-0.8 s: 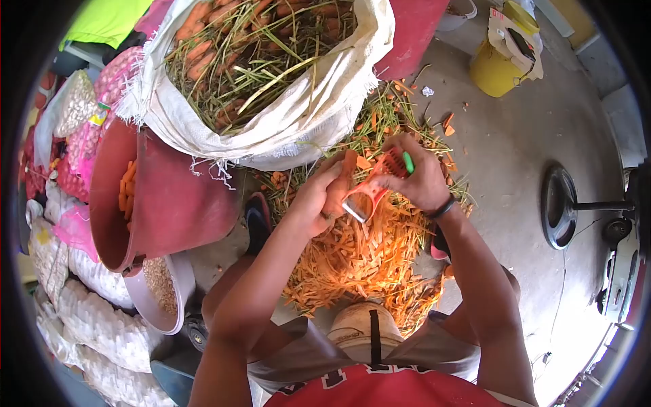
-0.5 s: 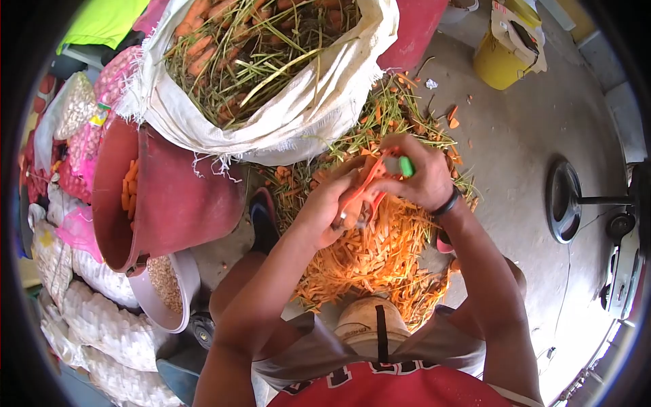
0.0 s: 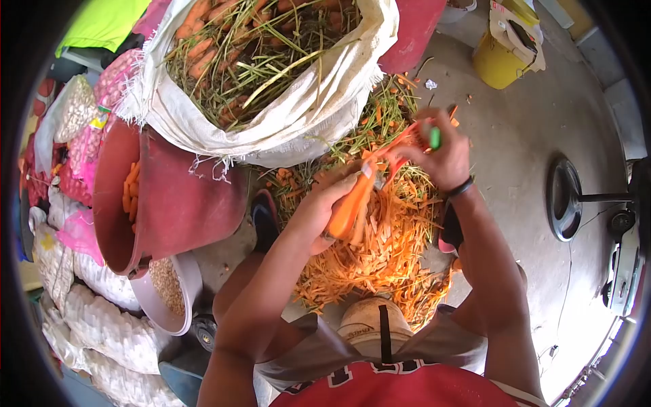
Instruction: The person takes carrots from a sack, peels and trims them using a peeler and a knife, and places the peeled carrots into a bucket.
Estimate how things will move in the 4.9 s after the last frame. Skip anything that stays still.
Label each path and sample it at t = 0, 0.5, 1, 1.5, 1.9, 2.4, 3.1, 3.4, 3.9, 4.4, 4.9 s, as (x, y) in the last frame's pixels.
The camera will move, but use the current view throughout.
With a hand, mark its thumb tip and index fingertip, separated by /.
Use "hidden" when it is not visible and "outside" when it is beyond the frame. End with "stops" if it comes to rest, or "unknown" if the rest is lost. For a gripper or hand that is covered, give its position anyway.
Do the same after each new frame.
orange Y-shaped peeler: (392, 156) (399, 150) (359, 204) (405, 144) (392, 159) (411, 139) (397, 159) (375, 186) (403, 141) (384, 167) (349, 206)
green-handled knife: (434, 136) (438, 140) (392, 193) (440, 125) (425, 145) (453, 129) (430, 146) (408, 171) (442, 128) (408, 150) (371, 179)
carrot: (350, 203) (344, 197) (346, 191) (361, 203) (352, 205) (351, 201) (351, 205) (350, 199) (350, 202) (345, 203) (340, 177)
left hand: (352, 177)/(361, 165) (341, 176)/(353, 163) (345, 165)/(357, 155) (359, 181)/(368, 166) (356, 173)/(369, 167) (350, 171)/(366, 164) (351, 170)/(363, 161) (351, 166)/(362, 156) (353, 171)/(365, 165) (345, 179)/(360, 182) (358, 179)/(349, 168)
right hand: (393, 150)/(420, 116) (392, 152)/(422, 117) (362, 204)/(380, 155) (404, 144)/(432, 110) (387, 162)/(416, 122) (405, 141)/(437, 110) (391, 160)/(421, 124) (372, 187)/(397, 143) (403, 134)/(434, 109) (398, 148)/(400, 142) (363, 183)/(367, 174)

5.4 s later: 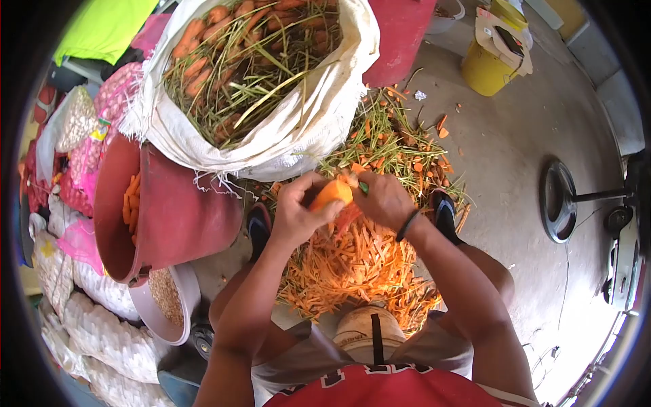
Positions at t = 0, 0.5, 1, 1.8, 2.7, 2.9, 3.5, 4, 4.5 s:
orange Y-shaped peeler: (348, 216) (357, 239) (360, 232) (383, 181) (347, 202) (331, 211) (358, 179) (383, 150) (387, 146)
green-handled knife: (362, 186) (356, 209) (357, 203) (402, 154) (381, 170) (366, 181) (394, 157) (426, 136) (432, 133)
carrot: (331, 196) (92, 177) hidden hidden hidden hidden hidden hidden hidden
carrot: (197, 82) (197, 82) (201, 76) (340, 179) (310, 193) (322, 196) (321, 219) (325, 215) (321, 208)
left hand: (342, 206)/(334, 192) (110, 192)/(119, 157) (199, 82)/(198, 69) (333, 154)/(347, 147) (305, 169)/(311, 155) (318, 180)/(327, 162) (324, 190)/(334, 173) (329, 188)/(340, 173) (322, 182)/(337, 166)
right hand: (359, 197)/(363, 187) (354, 217)/(364, 210) (357, 211)/(366, 203) (396, 158)/(399, 149) (347, 200)/(361, 171) (337, 209)/(344, 169) (359, 178)/(376, 147) (385, 150)/(406, 126) (388, 147)/(407, 125)

